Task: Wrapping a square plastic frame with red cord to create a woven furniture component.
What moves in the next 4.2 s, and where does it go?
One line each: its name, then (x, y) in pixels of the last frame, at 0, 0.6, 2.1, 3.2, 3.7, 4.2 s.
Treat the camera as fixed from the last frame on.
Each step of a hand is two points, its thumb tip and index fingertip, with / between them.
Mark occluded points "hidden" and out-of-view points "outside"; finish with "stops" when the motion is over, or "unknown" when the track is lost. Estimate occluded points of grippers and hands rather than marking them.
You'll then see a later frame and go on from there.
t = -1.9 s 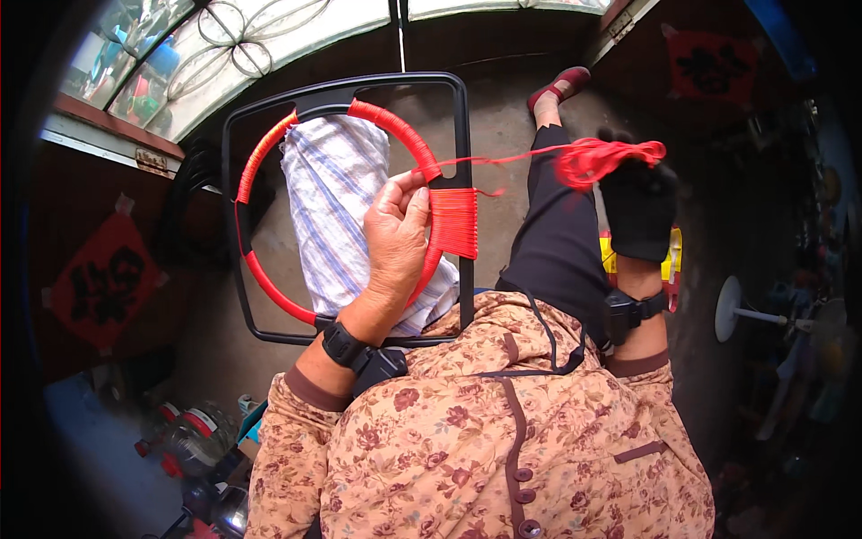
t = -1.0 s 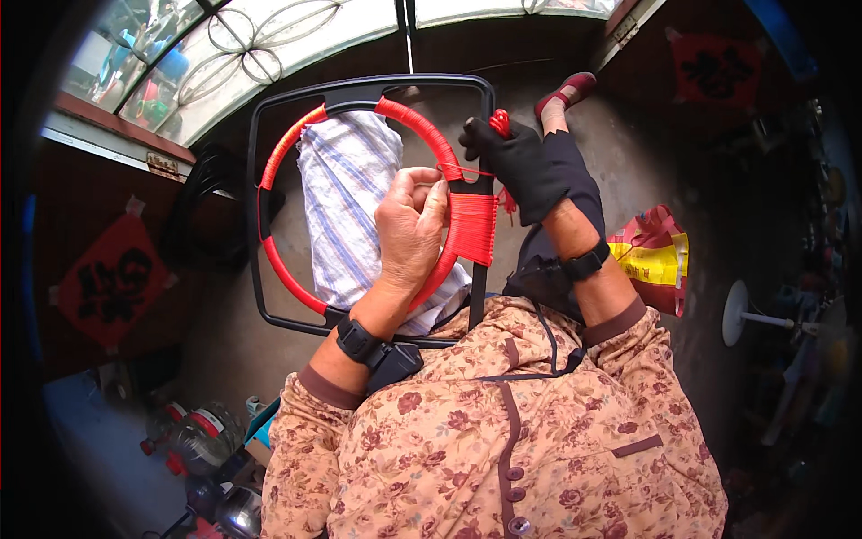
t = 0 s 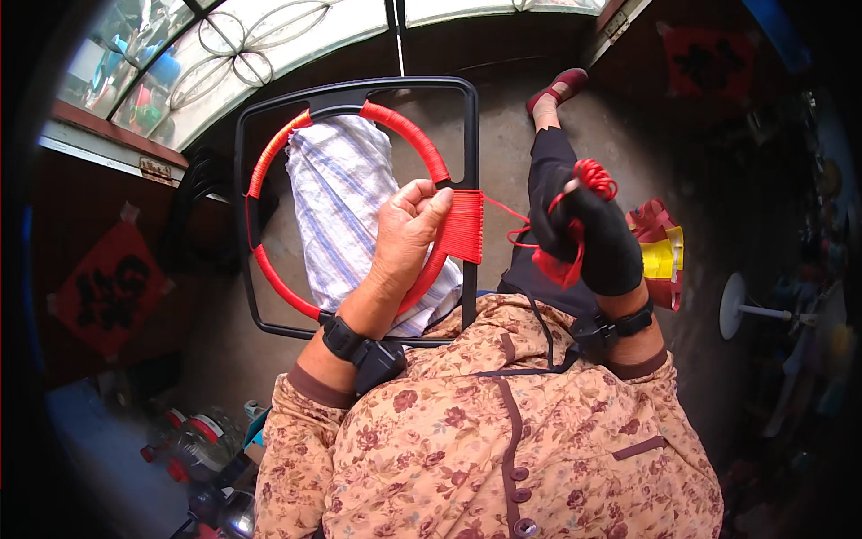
bundle of red cord: (576, 220) (629, 211) (588, 177) (507, 193) (534, 206) (599, 191)
left hand: (443, 189)/(448, 191) (427, 186)/(442, 186) (426, 179)/(432, 176) (430, 189)/(437, 188) (434, 189)/(445, 195) (450, 182)/(473, 193)
right hand: (577, 186)/(555, 202) (631, 206)/(621, 194) (619, 152)/(603, 152) (483, 169)/(482, 184) (548, 162)/(527, 170) (629, 167)/(616, 162)

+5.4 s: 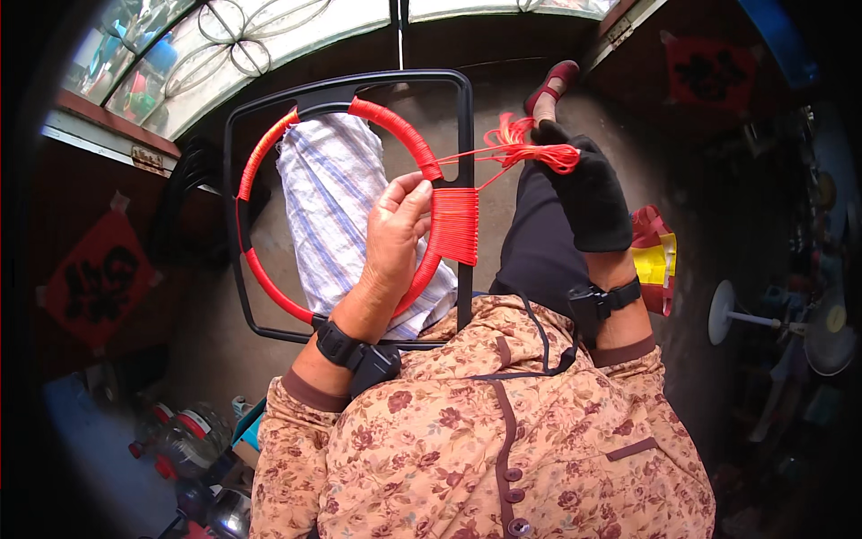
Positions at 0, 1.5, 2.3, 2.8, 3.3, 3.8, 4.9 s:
bundle of red cord: (532, 150) (637, 186) (459, 162) (479, 156) (548, 168) (602, 176) (499, 191)
left hand: (425, 185)/(431, 176) (454, 198)/(463, 194) (429, 190)/(443, 188) (434, 191)/(427, 175) (429, 187)/(435, 181) (427, 182)/(430, 175) (431, 189)/(433, 182)
right hand: (569, 152)/(548, 139) (641, 193)/(642, 175) (490, 132)/(464, 121) (484, 159)/(484, 124) (568, 171)/(569, 156) (621, 137)/(613, 136) (467, 166)/(468, 180)

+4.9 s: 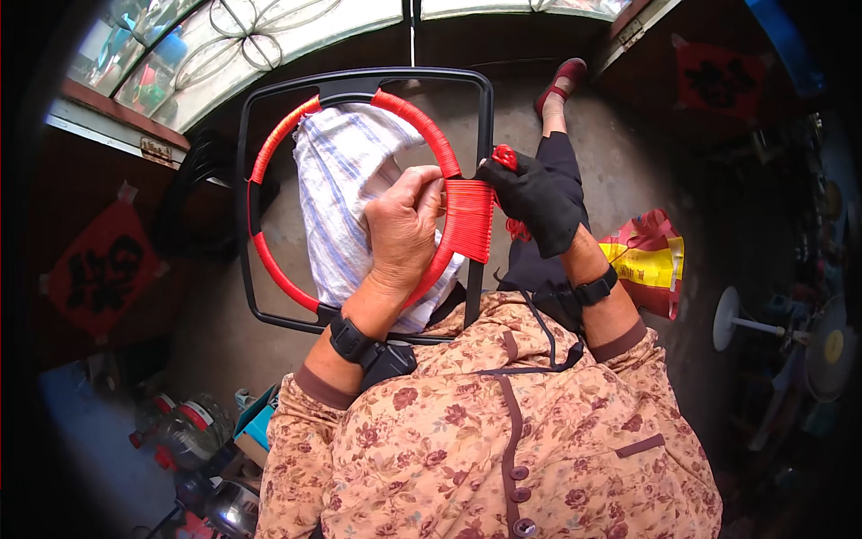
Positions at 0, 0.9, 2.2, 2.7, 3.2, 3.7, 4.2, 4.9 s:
bundle of red cord: (509, 186) (535, 200) (433, 163) (598, 168) (565, 190) (498, 180) (494, 179) (515, 193)
left hand: (442, 182)/(444, 175) (447, 177)/(454, 182) (439, 182)/(444, 165) (436, 178)/(431, 162) (436, 188)/(426, 171) (419, 184)/(409, 176) (424, 183)/(422, 179) (444, 182)/(441, 178)
right hand: (478, 160)/(478, 175) (535, 150)/(515, 162) (488, 181)/(477, 180) (618, 143)/(589, 129) (559, 166)/(537, 169) (475, 159)/(461, 172) (467, 172)/(458, 176) (490, 180)/(484, 185)

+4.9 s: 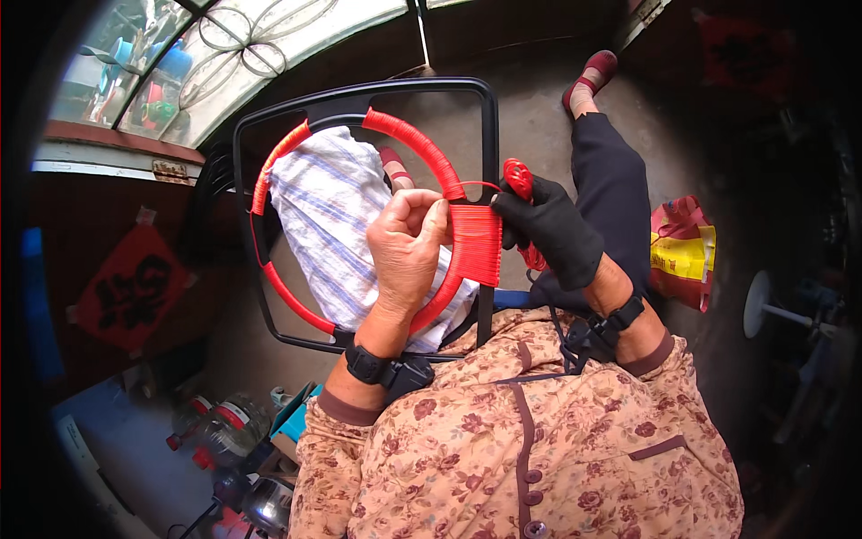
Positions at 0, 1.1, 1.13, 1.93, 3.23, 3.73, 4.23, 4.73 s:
black square plastic frame with red-wrapped ring: (365, 221) (361, 227) (360, 227) (360, 228) (365, 227) (355, 238) (363, 232) (368, 230)
bundle of red cord: (524, 209) (543, 217) (544, 216) (612, 208) hidden (475, 207) (573, 178) (511, 171)
left hand: (442, 203)/(440, 198) (446, 210)/(442, 201) (446, 210)/(442, 202) (461, 213)/(470, 203) (457, 220)/(460, 212) (420, 226)/(413, 213) (443, 205)/(444, 192) (446, 200)/(452, 190)
right hand: (494, 198)/(490, 200) (510, 208)/(507, 214) (512, 208)/(508, 214) (596, 185)/(584, 182) (470, 222)/(464, 163) (464, 213)/(462, 181) (559, 150)/(556, 150) (486, 153)/(486, 160)

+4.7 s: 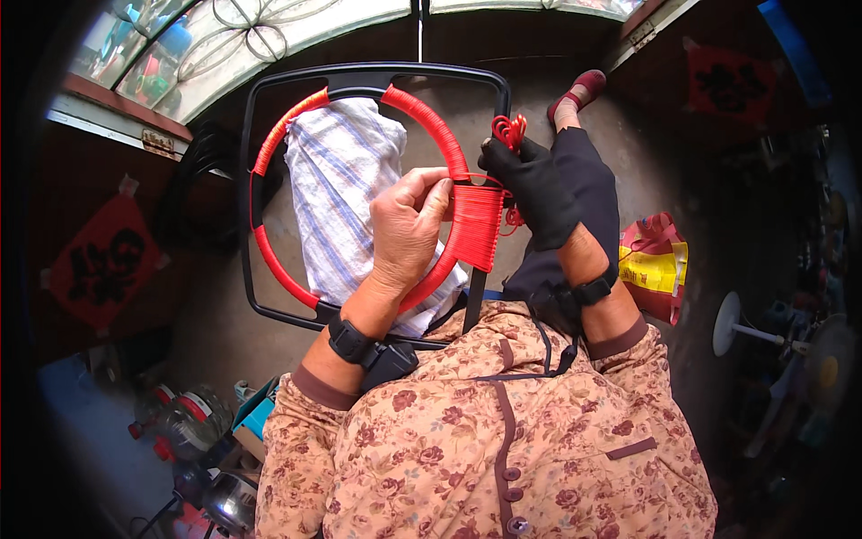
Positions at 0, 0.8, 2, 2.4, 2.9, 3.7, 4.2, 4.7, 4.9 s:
bundle of red cord: (509, 162) (652, 210) (415, 159) (590, 164) (505, 194) (522, 197) (557, 198) (606, 192) (637, 198)
left hand: (449, 181)/(453, 174) (450, 177)/(472, 176) (440, 181)/(445, 166) (443, 189)/(440, 185) (445, 188)/(440, 181) (442, 182)/(444, 176) (453, 186)/(449, 183) (475, 195)/(485, 193) (478, 198)/(487, 196)
right hand: (489, 142)/(486, 151) (665, 187)/(653, 181) (473, 198)/(459, 184) (630, 139)/(604, 124) (475, 159)/(470, 167) (489, 189)/(486, 180) (558, 144)/(554, 163) (632, 151)/(610, 146) (655, 176)/(642, 181)

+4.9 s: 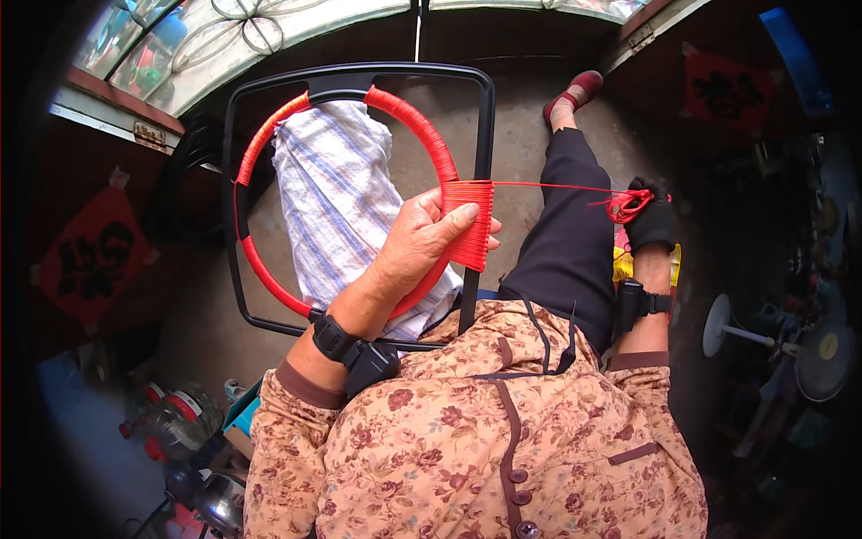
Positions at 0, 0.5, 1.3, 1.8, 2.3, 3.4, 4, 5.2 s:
black square plastic frame with red-wrapped ring: (354, 203) (355, 202) (282, 196) (244, 239) (343, 204) (343, 201) (338, 202) (329, 213)
bundle of red cord: (633, 203) (645, 213) (535, 272) (512, 277) (539, 208) (528, 184) (636, 220) (424, 173)
left hand: (474, 204)/(484, 201) (473, 203)/(482, 200) (273, 191)/(306, 145) (215, 254)/(277, 206) (446, 192)/(456, 184) (451, 187)/(460, 182) (455, 198)/(452, 184) (454, 220)/(453, 203)
right hand: (652, 182)/(639, 187) (672, 187)/(654, 185) (524, 292)/(497, 259) (512, 302)/(483, 257) (532, 204)/(528, 180) (505, 185)/(500, 150) (652, 204)/(641, 190) (436, 175)/(442, 108)

